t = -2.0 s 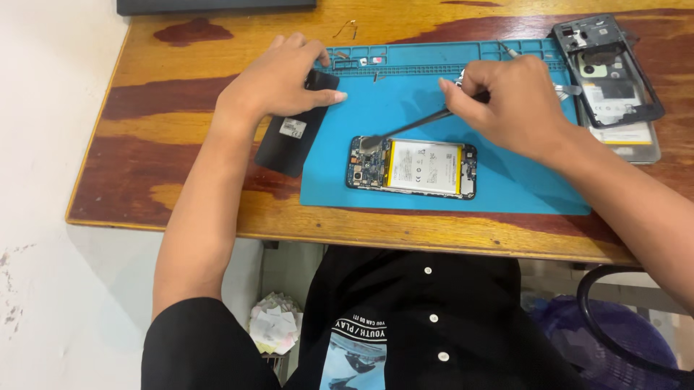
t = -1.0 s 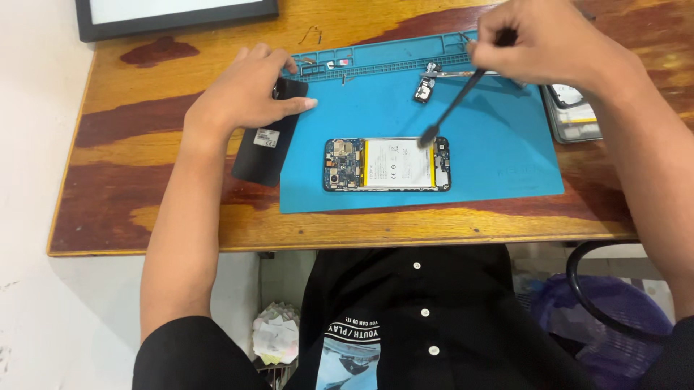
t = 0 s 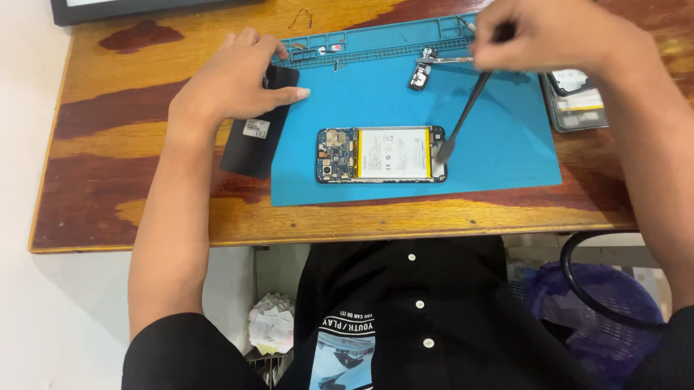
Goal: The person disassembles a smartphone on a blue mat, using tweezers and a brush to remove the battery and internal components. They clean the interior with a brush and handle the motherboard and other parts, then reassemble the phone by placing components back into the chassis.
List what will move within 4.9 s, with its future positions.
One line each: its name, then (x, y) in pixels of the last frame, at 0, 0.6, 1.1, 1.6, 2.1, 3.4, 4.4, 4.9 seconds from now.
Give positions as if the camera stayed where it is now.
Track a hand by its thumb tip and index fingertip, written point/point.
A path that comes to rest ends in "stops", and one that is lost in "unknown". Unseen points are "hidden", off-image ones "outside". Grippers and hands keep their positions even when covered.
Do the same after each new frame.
black cleaning brush: (472, 101) (495, 64) (471, 18) (411, 73) stops
opened smartphone with exposed battery: (381, 155) (381, 155) (381, 155) (381, 155) (381, 155) (362, 128) (360, 128) (366, 126)
silver metal pry tool: (461, 60) (461, 60) (461, 60) (451, 43) (469, 3) (454, 54) (464, 37) (475, 3)
left hand: (321, 95)/(297, 44) (321, 100)/(296, 48) (397, 207)/(414, 115) (405, 172)/(406, 86) (401, 191)/(424, 115) (380, 149)/(394, 108) (384, 152)/(395, 109) (394, 143)/(395, 106)
right hand: (472, 56)/(482, 53) (484, 24)/(492, 26) outside (454, 61)/(446, 53) (459, 25)/(449, 8) (438, 86)/(433, 112) (417, 62)/(410, 101) (426, 26)/(421, 69)

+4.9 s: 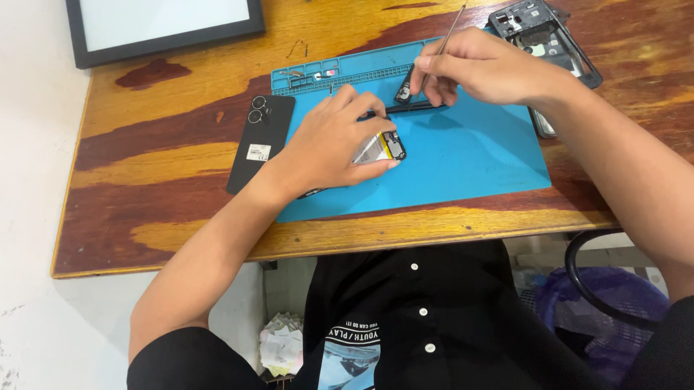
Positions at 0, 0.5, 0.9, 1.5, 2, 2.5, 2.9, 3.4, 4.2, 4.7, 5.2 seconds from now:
black cleaning brush: (401, 107) (401, 107) (401, 107) (401, 107) (426, 73) (466, 92) (469, 91) (461, 122) (464, 122) (473, 114) (463, 124)
opened smartphone with exposed battery: (361, 154) (365, 147) (362, 140) (356, 144) (382, 120) stops
silver metal pry tool: (441, 49) (428, 67) (419, 79) (422, 84) (459, 47) (498, 39) (495, 52) (473, 92) (480, 88) (491, 75) (477, 90)
small metal cover plate: (396, 145) (396, 145) (396, 145) (391, 136) (424, 156) (425, 156) (423, 158) (427, 157) (433, 154) stops
left hand: (392, 167)/(390, 132) (393, 162)/(381, 129) (394, 158)/(379, 126) (392, 152)/(382, 134) (403, 182)/(397, 171) (405, 185)/(403, 170) (398, 193)/(390, 178) (402, 193)/(401, 176) (402, 191)/(405, 177) stops
right hand: (414, 59)/(413, 97) (413, 52)/(419, 54) (404, 120)/(424, 83) (404, 101)/(407, 86) (456, 58)/(461, 69) (493, 82)/(501, 70) (497, 75)/(506, 76) (469, 115)/(483, 116) (479, 110)/(497, 103) (493, 100)/(508, 91) (483, 109)/(497, 103)

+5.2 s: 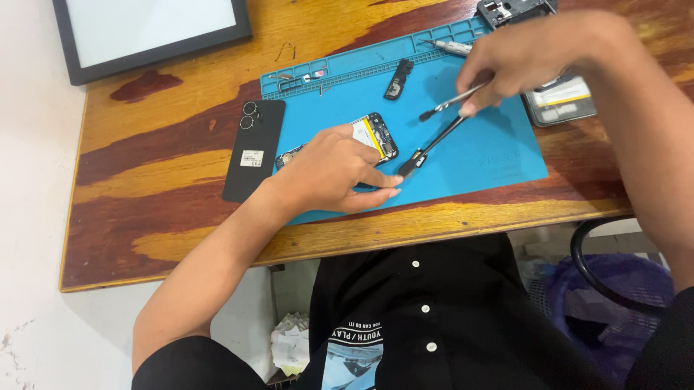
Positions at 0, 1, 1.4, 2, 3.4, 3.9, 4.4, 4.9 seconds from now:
black cleaning brush: (449, 129) (448, 134) (446, 137) (452, 77) (452, 88) (462, 120) (453, 131) (458, 124)
silver metal pry tool: (464, 94) (465, 99) (463, 104) (489, 31) (489, 37) (485, 63) (469, 81) (475, 72)
left hand: (393, 193)/(395, 185) (394, 199)/(394, 189) (396, 198)/(393, 190) (407, 179)/(396, 170) (407, 171)/(400, 169) (406, 190)/(402, 176) stops
right hand: (470, 112)/(485, 105) (472, 118)/(486, 112) (468, 121)/(482, 112) (486, 55)/(497, 59) (481, 66)/(488, 70) (475, 101)/(490, 96) (469, 111)/(489, 103) (474, 101)/(492, 94)

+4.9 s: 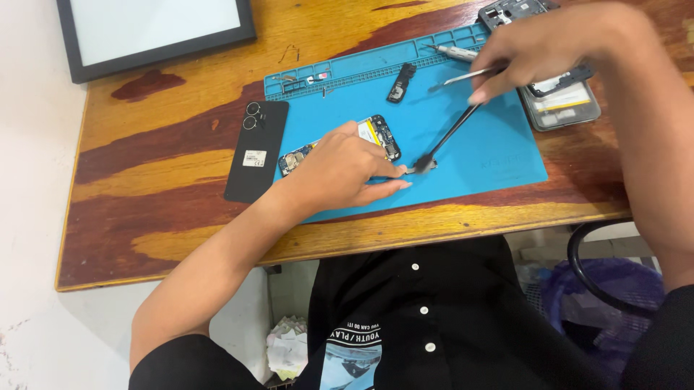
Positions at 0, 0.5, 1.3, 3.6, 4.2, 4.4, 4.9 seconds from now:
opened smartphone with exposed battery: (363, 132) (363, 132) (363, 132) (363, 132) (353, 162) (355, 158) (355, 153)
silver metal pry tool: (475, 74) (488, 66) (485, 81) (489, 75) (458, 85) (435, 103) (423, 111)
small metal cover plate: (425, 167) (422, 177) (420, 182) (411, 181) stops
right hand: (473, 102)/(491, 95) (490, 96)/(500, 95) (483, 109)/(490, 109) (482, 96)/(502, 87) (457, 95)/(461, 83) (433, 103)/(429, 100) (420, 114)/(423, 113)

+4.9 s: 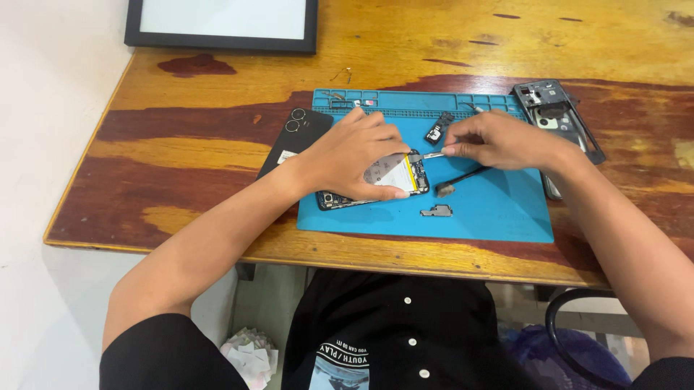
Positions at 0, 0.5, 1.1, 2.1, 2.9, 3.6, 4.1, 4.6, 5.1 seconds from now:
silver metal pry tool: (446, 153) (456, 152) (453, 151) (454, 145) (455, 141) (448, 150) (421, 204) (418, 207) (413, 206)
left hand: (401, 200)/(404, 152) (403, 205)/(413, 156) (403, 202)/(405, 150) (400, 207)/(405, 157) (383, 193)/(375, 133) (365, 196)/(360, 117) (372, 193)/(360, 124) (372, 194)/(360, 121) (362, 188)/(362, 120)
right hand: (443, 154)/(444, 155) (447, 155)/(445, 162) (442, 152)/(447, 160) (435, 144)/(458, 161) (440, 136)/(454, 156) (429, 175)/(435, 164) (408, 239)/(399, 197) (405, 240)/(394, 197) (401, 242)/(389, 193)

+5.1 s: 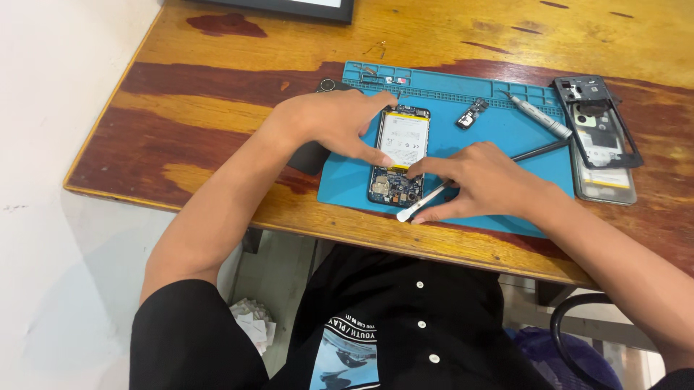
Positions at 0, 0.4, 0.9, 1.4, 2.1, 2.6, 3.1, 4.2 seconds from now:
silver metal pry tool: (435, 192) (426, 195) (422, 197) (417, 198) (412, 183) (453, 149) (449, 194) (439, 219)
left hand: (383, 169)/(389, 100) (374, 175)/(384, 101) (383, 156)/(394, 100) (382, 160)/(390, 102) (371, 172)/(391, 102) (404, 189)/(402, 97) (407, 184)/(411, 104) (396, 208)/(412, 113)
right hand: (419, 227)/(410, 177) (407, 228)/(393, 175) (407, 233)/(384, 172) (401, 238)/(380, 173) (403, 210)/(410, 161) (457, 158)/(457, 147) (444, 230)/(432, 183) (430, 248)/(421, 207)

